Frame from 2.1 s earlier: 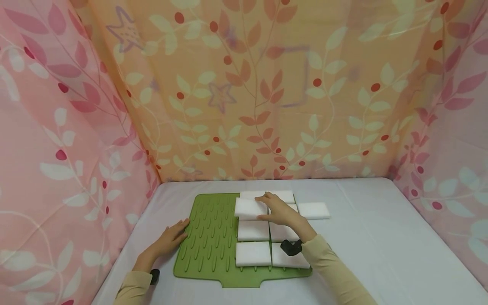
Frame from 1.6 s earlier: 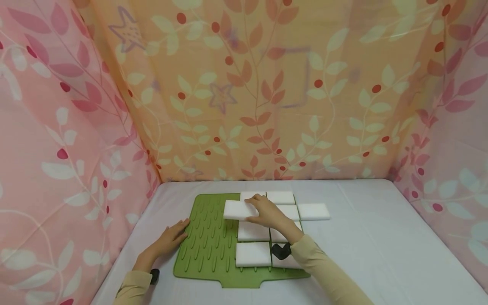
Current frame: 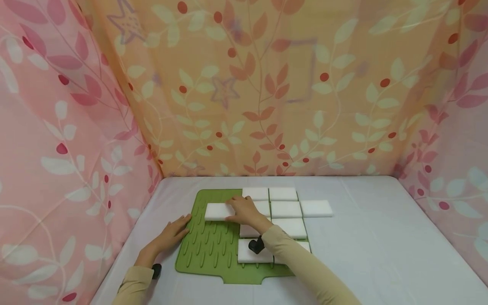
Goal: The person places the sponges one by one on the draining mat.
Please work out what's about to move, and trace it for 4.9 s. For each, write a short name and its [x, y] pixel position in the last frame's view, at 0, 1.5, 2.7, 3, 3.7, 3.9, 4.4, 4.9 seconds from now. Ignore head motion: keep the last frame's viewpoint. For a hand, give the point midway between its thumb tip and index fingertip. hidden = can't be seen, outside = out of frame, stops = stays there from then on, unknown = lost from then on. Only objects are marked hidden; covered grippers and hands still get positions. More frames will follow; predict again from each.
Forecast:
right hand: [223, 212] [230, 205] [253, 194] [259, 193] [272, 190] [276, 190] [287, 190] [298, 193]

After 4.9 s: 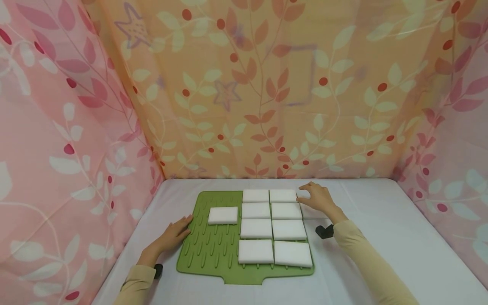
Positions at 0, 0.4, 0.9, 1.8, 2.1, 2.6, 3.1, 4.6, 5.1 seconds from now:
white rectangular sponge: [316, 212] [316, 212] [316, 212] [316, 209] [318, 206] [316, 200] [308, 197] [276, 199] [265, 202]
right hand: [298, 194] [304, 198] [311, 203] [319, 211] [321, 207] [319, 201] [311, 198] [277, 201] [266, 205]

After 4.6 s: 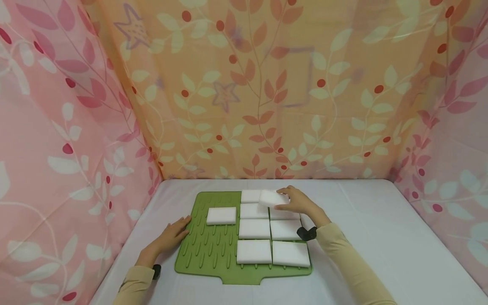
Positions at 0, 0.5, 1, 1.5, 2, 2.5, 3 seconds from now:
white rectangular sponge: [274, 199] [264, 202] [255, 207] [245, 211] [233, 221] [223, 228] [217, 233]
right hand: [276, 201] [265, 205] [255, 209] [246, 214] [234, 221] [224, 229] [218, 235]

